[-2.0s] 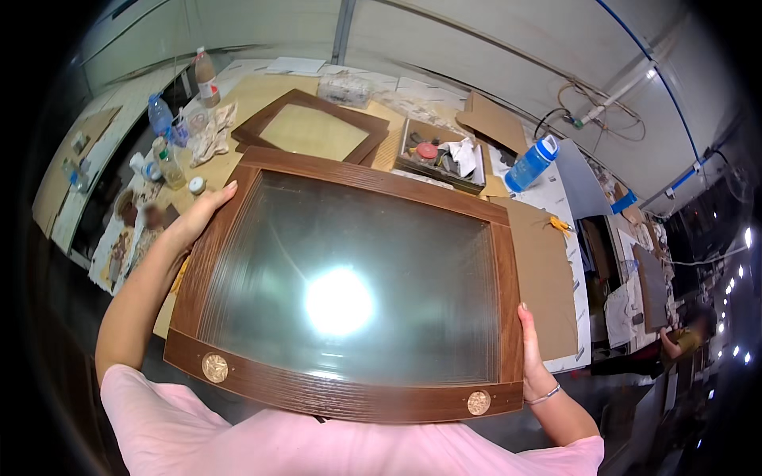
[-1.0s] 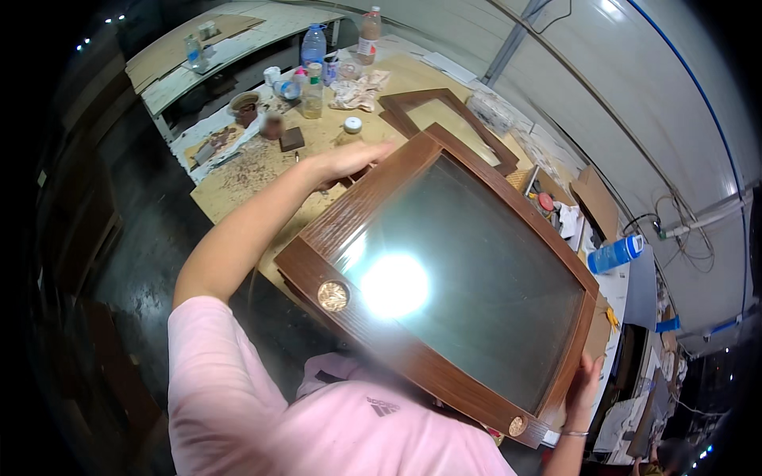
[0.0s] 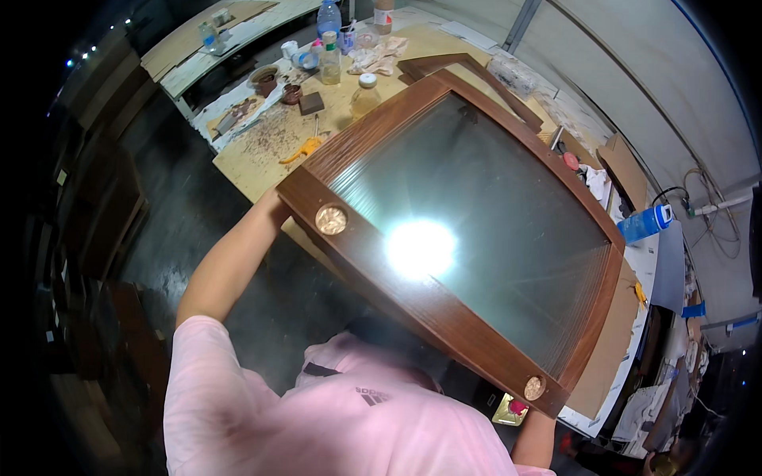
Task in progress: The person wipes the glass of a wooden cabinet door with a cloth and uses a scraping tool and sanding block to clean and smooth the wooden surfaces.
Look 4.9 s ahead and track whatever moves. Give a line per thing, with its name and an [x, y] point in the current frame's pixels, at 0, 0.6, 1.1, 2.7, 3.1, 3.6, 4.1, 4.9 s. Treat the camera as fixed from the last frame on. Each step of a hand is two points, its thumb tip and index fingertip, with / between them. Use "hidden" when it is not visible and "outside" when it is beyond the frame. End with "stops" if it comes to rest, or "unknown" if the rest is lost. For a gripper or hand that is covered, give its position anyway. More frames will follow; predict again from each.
wooden cabinet with glass door: [464, 236] [508, 245] [514, 273] [487, 231] [473, 234] [473, 237] [469, 244] [456, 214]
left hand: [336, 134]/[364, 148] [296, 154]/[306, 157] [347, 192]/[355, 186] [406, 121]/[423, 128] [386, 116]/[416, 133] [391, 101]/[408, 85] [366, 117]/[381, 115] [371, 160]/[376, 161]

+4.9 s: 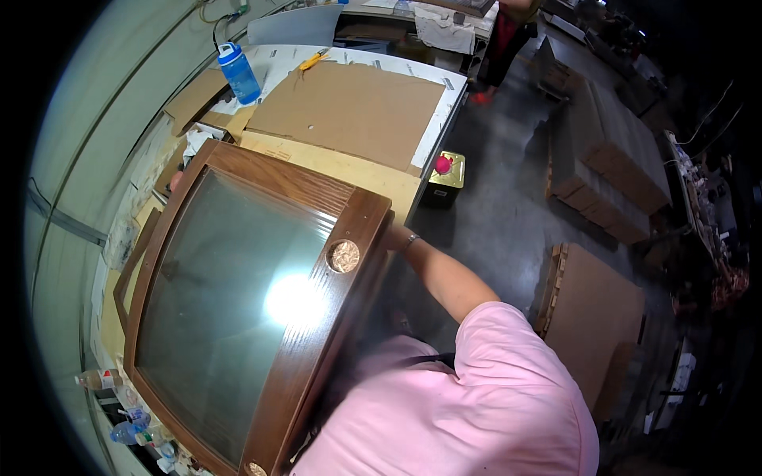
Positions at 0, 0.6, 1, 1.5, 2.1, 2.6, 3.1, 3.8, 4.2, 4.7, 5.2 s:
wooden cabinet with glass door: [244, 307] [244, 311] [261, 307] [266, 302] [275, 300] [257, 310] [249, 305] [265, 264] [273, 270] [266, 306] [253, 297]
thin metal scraper blade: hidden hidden hidden hidden hidden hidden hidden [220, 423] [225, 422] [169, 449] [149, 342]
left hand: [224, 393]/[225, 385] [238, 402]/[239, 395] [258, 430]/[257, 423] [298, 451]/[296, 443] [267, 413]/[267, 405] [256, 389]/[258, 380] [257, 393]/[259, 384] [227, 421]/[223, 415] [226, 419]/[227, 417] [179, 450]/[176, 444] [164, 332]/[158, 321]
right hand: [368, 218]/[368, 226] [371, 226]/[373, 233] [375, 223]/[378, 232] [402, 212]/[402, 223] [420, 143]/[380, 153] [376, 200]/[366, 176] [390, 186]/[377, 159] [418, 144]/[398, 139] [422, 155]/[403, 151] [411, 172]/[386, 168] [393, 189]/[370, 183]

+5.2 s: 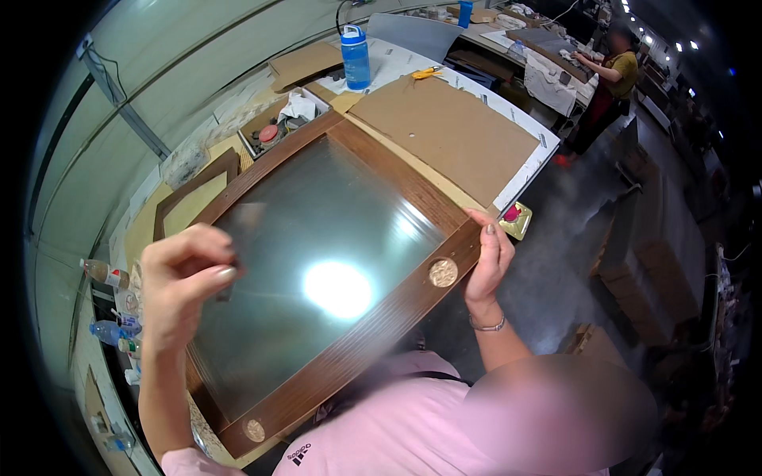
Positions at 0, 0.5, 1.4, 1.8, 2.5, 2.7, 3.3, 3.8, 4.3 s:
wooden cabinet with glass door: [321, 274] [326, 260] [338, 233] [336, 244] [334, 246] [336, 243] [339, 242] [340, 241] [334, 244]
thin metal scraper blade: [229, 281] [342, 154] [449, 236] [447, 241] [445, 243] [449, 249] [445, 220] [432, 227] [446, 240]
left hand: [230, 274]/[226, 261] [339, 147]/[345, 136] [432, 244]/[440, 232] [423, 247]/[444, 237] [425, 249]/[446, 237] [429, 252]/[448, 241] [427, 227]/[442, 212] [414, 235]/[429, 219] [424, 249]/[440, 233]
right hand: [488, 225]/[467, 212] [473, 237]/[456, 222] [491, 241]/[457, 217] stops

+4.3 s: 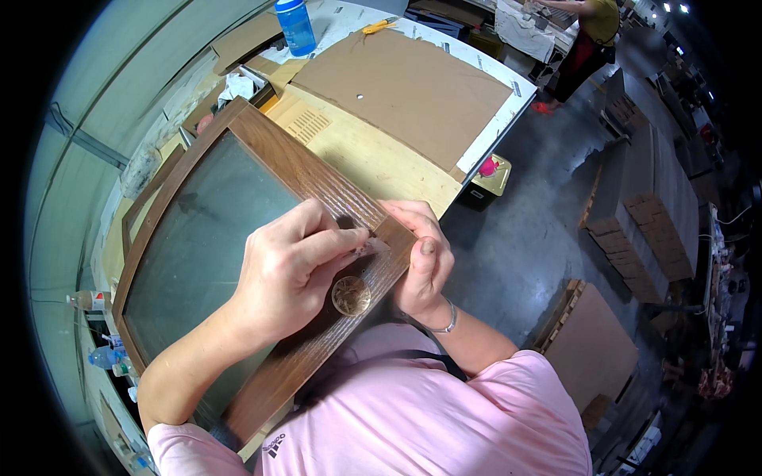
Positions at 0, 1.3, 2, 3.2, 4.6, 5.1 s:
wooden cabinet with glass door: [232, 269] [255, 270] [253, 276] [282, 213] [243, 232] [242, 275]
thin metal scraper blade: [368, 243] [237, 112] [105, 332] [209, 376] hidden hidden
left hand: [342, 256]/[357, 237] [237, 123]/[235, 120] [118, 332]/[115, 333] [222, 366]/[218, 360] [151, 308]/[147, 297] unknown
right hand: [423, 240]/[389, 206] [443, 241]/[399, 215] [448, 221]/[411, 202] [341, 134]/[388, 119] [294, 174]/[327, 169] [194, 287]/[201, 283]

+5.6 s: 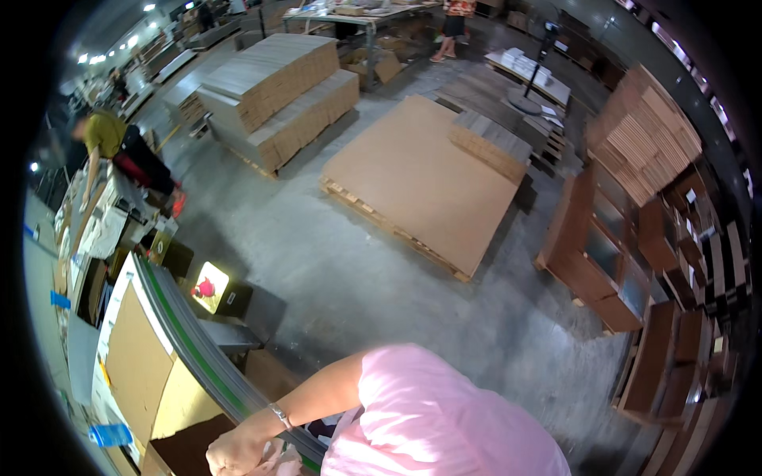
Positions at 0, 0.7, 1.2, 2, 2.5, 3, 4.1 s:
white wiping cloth: [276, 461] [285, 450] [257, 450] [362, 432] [335, 427] [390, 459] [380, 443]
left hand: outside outside/[200, 464] outside/[229, 467] outside outside outside outside
right hand: outside [242, 456]/[241, 454] [221, 451]/[247, 455] outside outside outside outside/[360, 475]

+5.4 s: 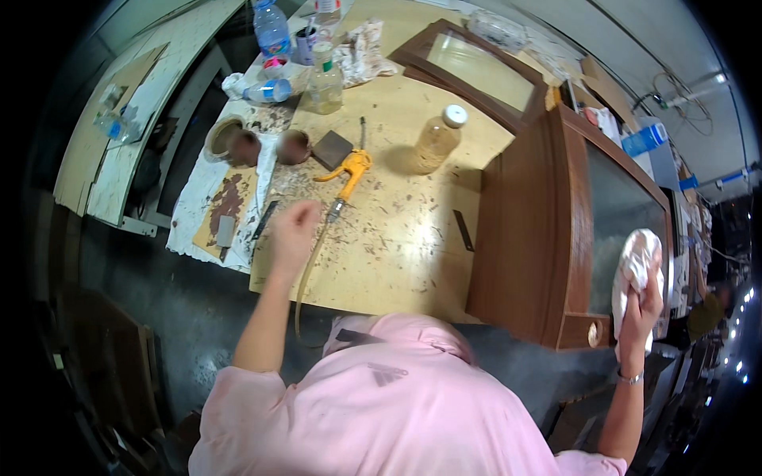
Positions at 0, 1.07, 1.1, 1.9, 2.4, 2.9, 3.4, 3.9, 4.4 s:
white wiping cloth: [636, 280] [639, 292] [639, 292] [639, 284] [643, 285] [645, 275] [643, 272] [653, 248] [644, 247]
light gray sanding block: [225, 231] [269, 149] [269, 149] [215, 175] [200, 201] [202, 226] [291, 234] stops
left hand: [316, 211]/[317, 210] [267, 164]/[257, 147] [266, 163]/[257, 146] [208, 184]/[205, 181] [196, 207]/[192, 204] [199, 230]/[199, 227] [274, 227]/[271, 221] [265, 276]/[263, 272] [221, 255]/[216, 249]
right hand: [634, 289]/[642, 263] [639, 304]/[646, 284] [638, 304]/[646, 284] [638, 294]/[643, 274] [641, 294]/[648, 270] [643, 288]/[650, 265] [643, 281]/[650, 258] [655, 243]/[661, 222] [666, 245]/[678, 196]

